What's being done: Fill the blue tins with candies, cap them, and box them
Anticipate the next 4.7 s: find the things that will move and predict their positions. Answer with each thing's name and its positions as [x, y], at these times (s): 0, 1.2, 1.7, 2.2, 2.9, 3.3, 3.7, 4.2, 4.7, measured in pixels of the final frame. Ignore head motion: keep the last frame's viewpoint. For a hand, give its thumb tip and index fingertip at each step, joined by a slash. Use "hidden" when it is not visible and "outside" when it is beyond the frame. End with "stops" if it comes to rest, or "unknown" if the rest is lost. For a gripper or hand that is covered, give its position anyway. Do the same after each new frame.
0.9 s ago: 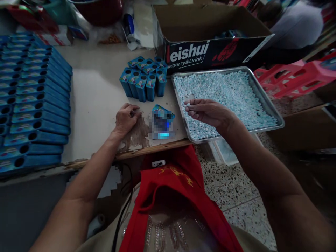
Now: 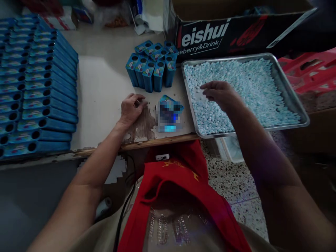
blue candy tin: [171, 108] [135, 103] hidden hidden hidden hidden hidden hidden hidden
blue candy tin: [132, 70] [132, 70] [132, 70] [132, 70] [152, 98] [169, 112] [171, 108] stops
left hand: [146, 104]/[145, 101] [133, 108]/[136, 96] unknown

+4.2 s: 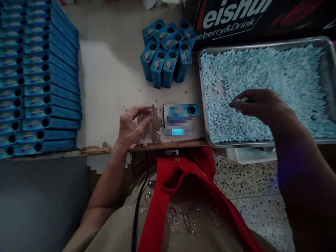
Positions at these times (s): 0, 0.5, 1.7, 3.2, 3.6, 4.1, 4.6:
left hand: [153, 118]/[150, 108] [154, 120]/[151, 112] [147, 124]/[145, 118] [155, 123]/[154, 117] [151, 124]/[150, 118] [156, 123]/[155, 116] [154, 121]/[155, 114]
right hand: [227, 106]/[231, 106] [221, 105]/[224, 106] [189, 108]/[191, 108] [192, 109]/[188, 112] [186, 108]/[187, 107] [216, 125]/[208, 110] [224, 112]/[221, 111]

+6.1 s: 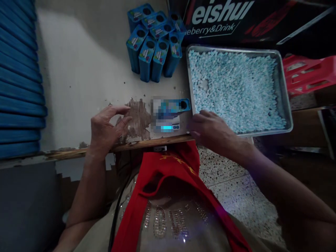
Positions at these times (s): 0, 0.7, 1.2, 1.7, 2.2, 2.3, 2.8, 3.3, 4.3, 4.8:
handful of pale blue candies: hidden hidden hidden [200, 107] [221, 102] [214, 103] [197, 101] [217, 102] [195, 100] hidden
left hand: [132, 116]/[130, 111] [135, 122]/[135, 117] [138, 120]/[139, 115] [144, 122]/[144, 117] [140, 120]/[142, 114] [140, 120]/[142, 114] [129, 121]/[130, 116] [125, 118]/[126, 114] [127, 119]/[127, 115] [131, 118]/[133, 114]
right hand: [192, 128]/[191, 133] [187, 134]/[183, 139] [203, 98]/[197, 102] [200, 111]/[196, 108] [212, 107]/[211, 107] [207, 106]/[204, 106] [191, 105]/[178, 104] [209, 107]/[209, 102] [178, 108]/[183, 107] [197, 93]/[196, 97]

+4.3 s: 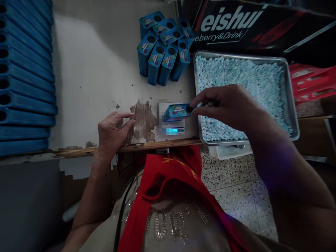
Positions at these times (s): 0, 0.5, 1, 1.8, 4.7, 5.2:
blue candy tin: [178, 112] [178, 112] [178, 112] [130, 113] hidden hidden
blue candy tin: [182, 59] [182, 59] [182, 59] [190, 80] [178, 110] [178, 110]
left hand: [133, 120]/[134, 117] [137, 120]/[139, 116] [159, 120]/[155, 109] [133, 115]/[130, 101] unknown
right hand: [185, 112]/[190, 111] [204, 97]/[203, 101] [188, 59]/[182, 47] [189, 81]/[193, 82] unknown

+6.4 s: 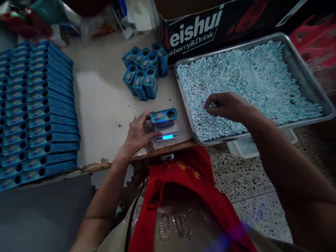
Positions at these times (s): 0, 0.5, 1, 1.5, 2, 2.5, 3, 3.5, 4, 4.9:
handful of pale blue candies: [213, 105] [178, 100] [175, 110] [193, 92] [183, 106] [182, 103] [175, 111] [186, 101] hidden hidden
left hand: [163, 133]/[155, 111] [152, 133]/[151, 122] [144, 133]/[142, 124] [141, 128]/[139, 121] [135, 119]/[135, 113] [131, 116]/[133, 113] [132, 116]/[133, 114] [132, 116]/[134, 114] [142, 121]/[136, 112] [164, 121]/[158, 111]
right hand: [208, 111]/[205, 111] [173, 108]/[170, 107] [171, 116]/[166, 116] [184, 91]/[188, 94] [178, 109]/[179, 107] [180, 107]/[174, 112] [172, 112]/[174, 111] [180, 105]/[178, 107] [203, 101]/[203, 102] [185, 91]/[186, 104]

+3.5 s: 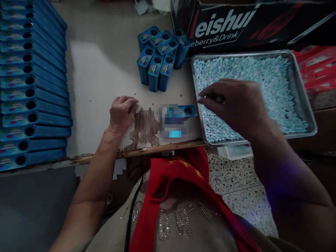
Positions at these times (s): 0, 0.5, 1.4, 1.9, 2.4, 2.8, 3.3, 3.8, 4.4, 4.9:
blue candy tin: [181, 113] [181, 113] [182, 109] [234, 86] [245, 83] [226, 80] [184, 112] [180, 115] stops
left hand: [136, 105]/[138, 104] [150, 113]/[143, 102] [173, 116]/[169, 104] [215, 83]/[219, 83] [219, 85]/[222, 84] [205, 88]/[201, 75] [175, 120]/[163, 109] [166, 121]/[153, 106] [140, 97]/[136, 91] [139, 99]/[138, 93]
right hand: [202, 101]/[198, 103] [219, 101]/[218, 102] [205, 88]/[200, 101] [222, 78]/[212, 88] [221, 78]/[212, 85] [218, 84]/[217, 89] [210, 90]/[215, 91] [209, 93]/[212, 92] [205, 102]/[207, 99] [210, 108]/[208, 106]

